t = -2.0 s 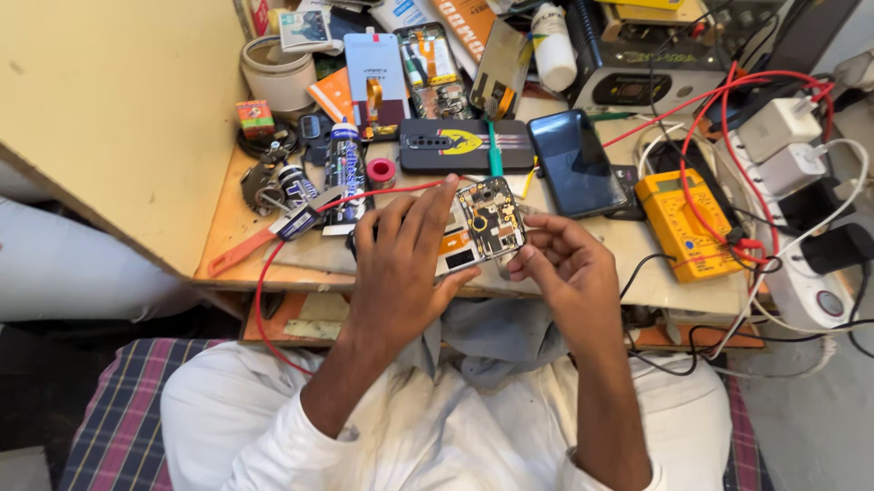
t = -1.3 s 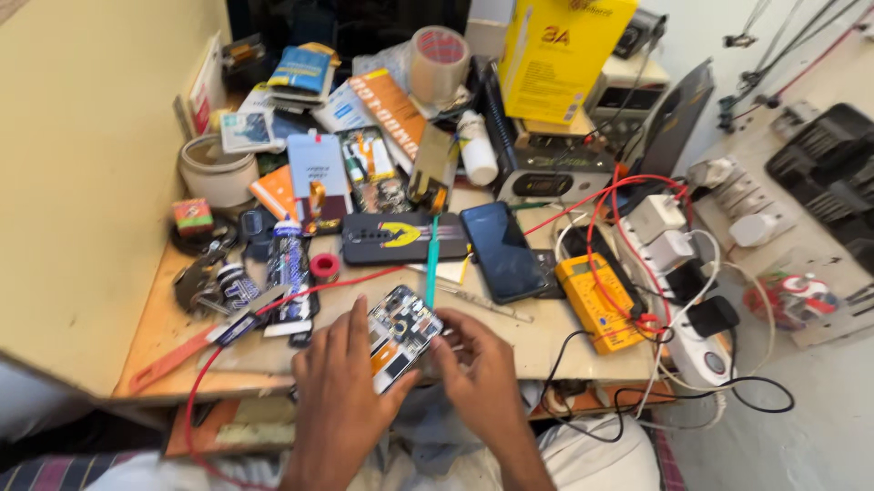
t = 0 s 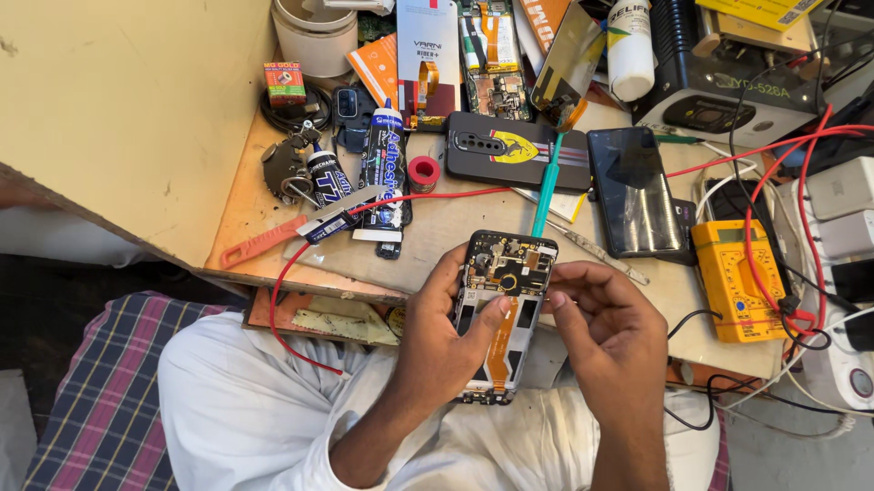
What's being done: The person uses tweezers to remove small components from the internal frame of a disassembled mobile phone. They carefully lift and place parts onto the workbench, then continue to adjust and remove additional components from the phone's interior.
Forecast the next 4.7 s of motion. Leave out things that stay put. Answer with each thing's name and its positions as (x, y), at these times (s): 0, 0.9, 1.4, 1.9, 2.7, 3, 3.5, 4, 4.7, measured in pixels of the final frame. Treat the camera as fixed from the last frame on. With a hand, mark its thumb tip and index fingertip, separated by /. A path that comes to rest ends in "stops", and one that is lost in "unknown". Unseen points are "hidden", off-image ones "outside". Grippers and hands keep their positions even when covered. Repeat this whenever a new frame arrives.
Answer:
disassembled phone with orange ribbon cable: (500, 318) (498, 325) (481, 318) (495, 323) (500, 331) (504, 335) (505, 348) (506, 353) (504, 370)
metal tweezers: (584, 240) (584, 240) (570, 235) (624, 242) (613, 273) (624, 285) (625, 298) (638, 310) (629, 305)
left hand: (507, 300)/(498, 251) (500, 296)/(487, 259) (487, 286)/(470, 242) (502, 290)/(490, 247) (512, 304)/(496, 254) (515, 314)/(505, 261) (518, 329)/(510, 269) (524, 330)/(520, 277) (522, 348)/(525, 292)
right hand: (556, 300)/(559, 272) (572, 297)/(572, 279) (584, 250)/(591, 239) (612, 241)/(615, 224) (604, 289)/(602, 264) (643, 301)/(620, 280) (644, 312)/(626, 298) (642, 325)/(630, 300) (640, 324)/(620, 298)

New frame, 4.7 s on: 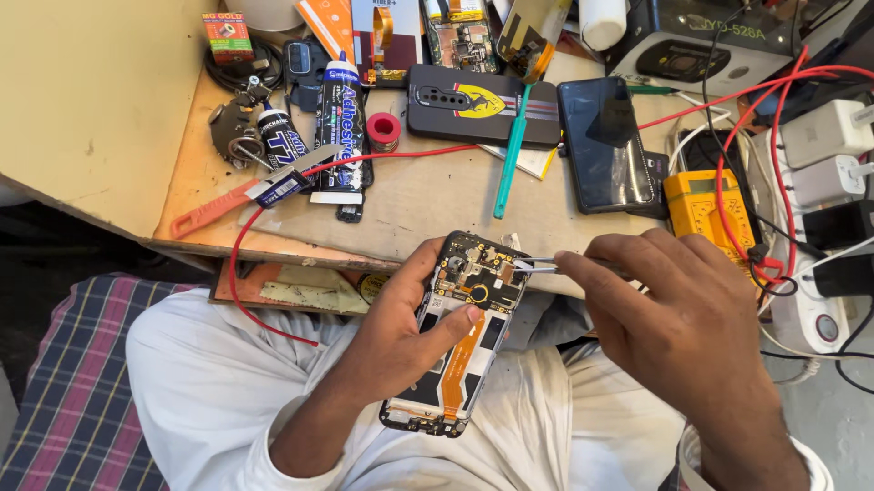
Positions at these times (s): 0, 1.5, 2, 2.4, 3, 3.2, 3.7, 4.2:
disassembled phone with orange ribbon cable: (457, 334) (487, 391) (471, 394) (463, 375) (457, 360) (451, 367) (438, 359) (436, 348)
metal tweezers: (580, 267) (578, 314) (573, 311) (574, 299) (588, 271) (547, 272) (566, 216) (527, 203)
left hand: (474, 312)/(480, 257) (505, 371)/(517, 316) (494, 370)/(510, 312) (488, 351)/(500, 275) (478, 331)/(480, 254) (471, 333)/(477, 255) (456, 324)/(458, 250) (457, 316)/(449, 243)
right hand: (589, 285)/(567, 259) (558, 319)/(575, 300) (552, 326)/(576, 307) (548, 308)/(572, 293) (556, 286)/(575, 257) (548, 282)/(530, 251) (553, 223)/(554, 200) (498, 274)/(493, 247)

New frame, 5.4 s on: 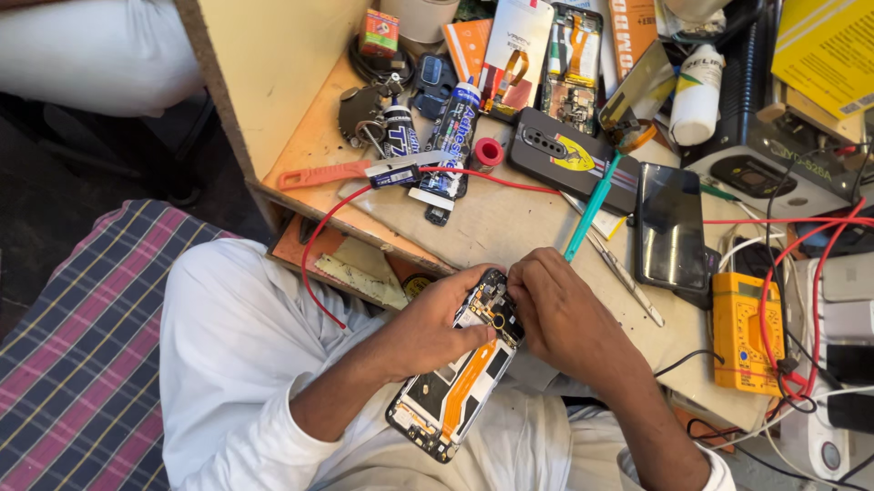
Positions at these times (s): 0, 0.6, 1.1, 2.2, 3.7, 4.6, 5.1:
disassembled phone with orange ribbon cable: (462, 366) (450, 359) (445, 365) (435, 366) (438, 369) (434, 374) (433, 375)
left hand: (497, 336)/(516, 287) (480, 325)/(491, 266) (471, 332)/(485, 270) (461, 330)/(474, 270) (464, 339)/(474, 277) stops
right hand: (514, 291)/(517, 281) (545, 212)/(546, 207) (546, 192)/(552, 190) (501, 207)/(499, 201) (498, 214)/(495, 201) (561, 174)/(560, 167) (557, 177)/(562, 168)

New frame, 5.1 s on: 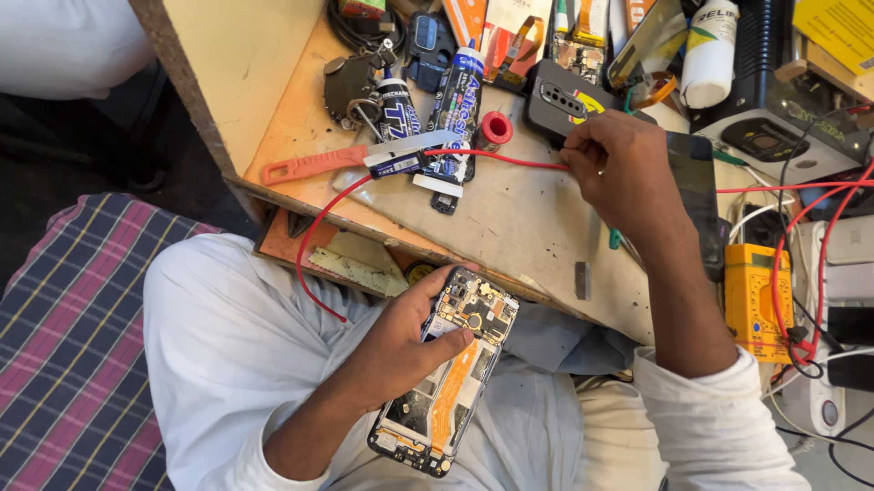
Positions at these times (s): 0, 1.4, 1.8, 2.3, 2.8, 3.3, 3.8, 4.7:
disassembled phone with orange ribbon cable: (444, 371) (455, 367) (455, 317) (483, 242) (489, 225) (513, 256) (522, 253) (535, 269)
metal tweezers: hidden hidden (632, 259) (610, 241) (615, 285) (629, 305) (588, 315) (630, 355)
left hand: (471, 335)/(478, 270) (482, 333)/(487, 270) (487, 290)/(500, 229) (518, 249)/(553, 219) (513, 238)/(563, 201) (535, 319)/(609, 226) (532, 322)/(610, 205) (546, 347)/(608, 273)
right hand: (564, 153)/(569, 143) (590, 140)/(594, 135) (645, 239)/(647, 235) (603, 246)/(609, 235) (604, 291)/(600, 271) (616, 312)/(613, 295) (566, 308)/(577, 288) (614, 359)/(624, 343)

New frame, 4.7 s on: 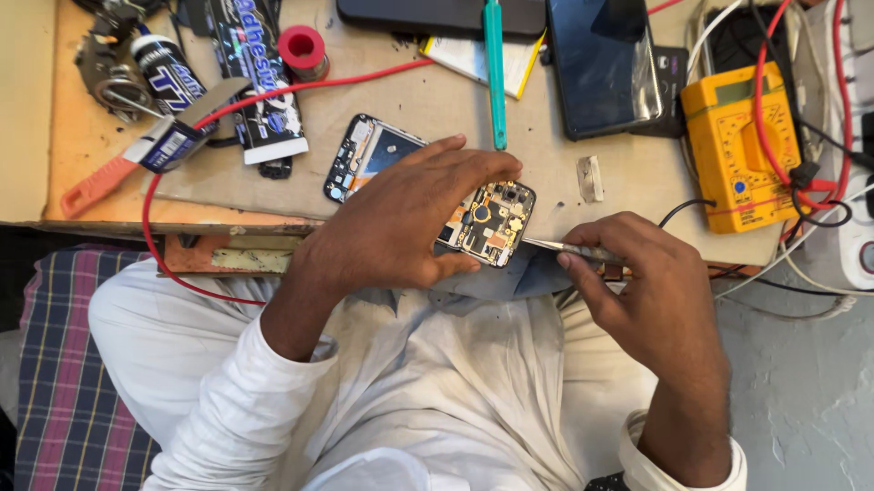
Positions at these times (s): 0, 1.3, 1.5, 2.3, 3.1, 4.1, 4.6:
metal tweezers: (587, 252) (554, 259) (576, 265) (548, 284) (538, 282) (553, 290) (569, 289)
left hand: (474, 275)/(513, 167) (486, 283)/(515, 180) (488, 283)/(509, 213) (492, 283)/(502, 225) (495, 285)/(494, 246) (492, 288)/(491, 263) (491, 283)/(492, 251)
right hand: (566, 262)/(576, 241) (579, 280)/(553, 253) (564, 272)/(551, 246) (551, 299)/(549, 278) (549, 297)/(542, 280) (547, 290)/(539, 276) (534, 288)/(552, 250)

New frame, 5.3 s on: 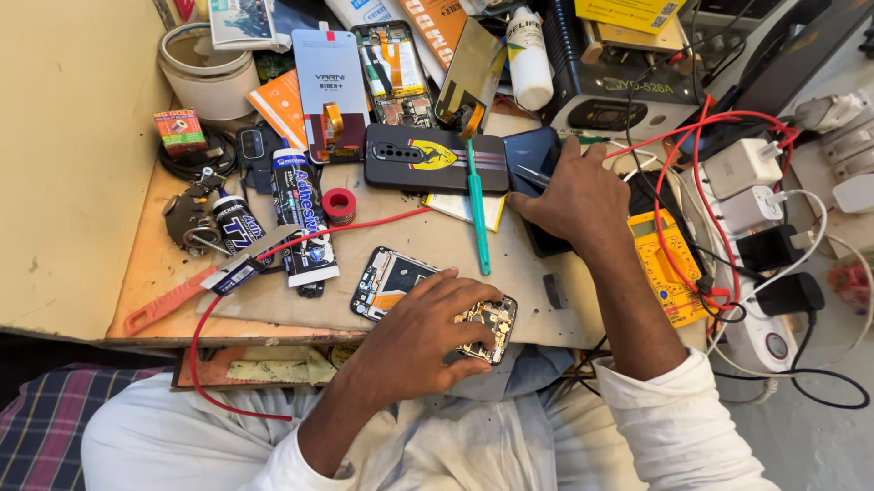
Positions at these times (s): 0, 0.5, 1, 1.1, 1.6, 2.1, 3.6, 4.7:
metal tweezers: (538, 179) (544, 171) (582, 172) (583, 170) (600, 143) (599, 204) (503, 412) (532, 378)
black smartphone: (544, 188) (548, 190) (577, 174) (579, 169) (586, 149) (583, 162) stops
right hand: (511, 203)/(579, 142) (518, 206)/(589, 127) (540, 192)/(629, 129) (539, 187)/(628, 128) (555, 150)/(644, 113) (588, 217)/(599, 198) (487, 373)/(496, 362) (512, 386)/(521, 358)

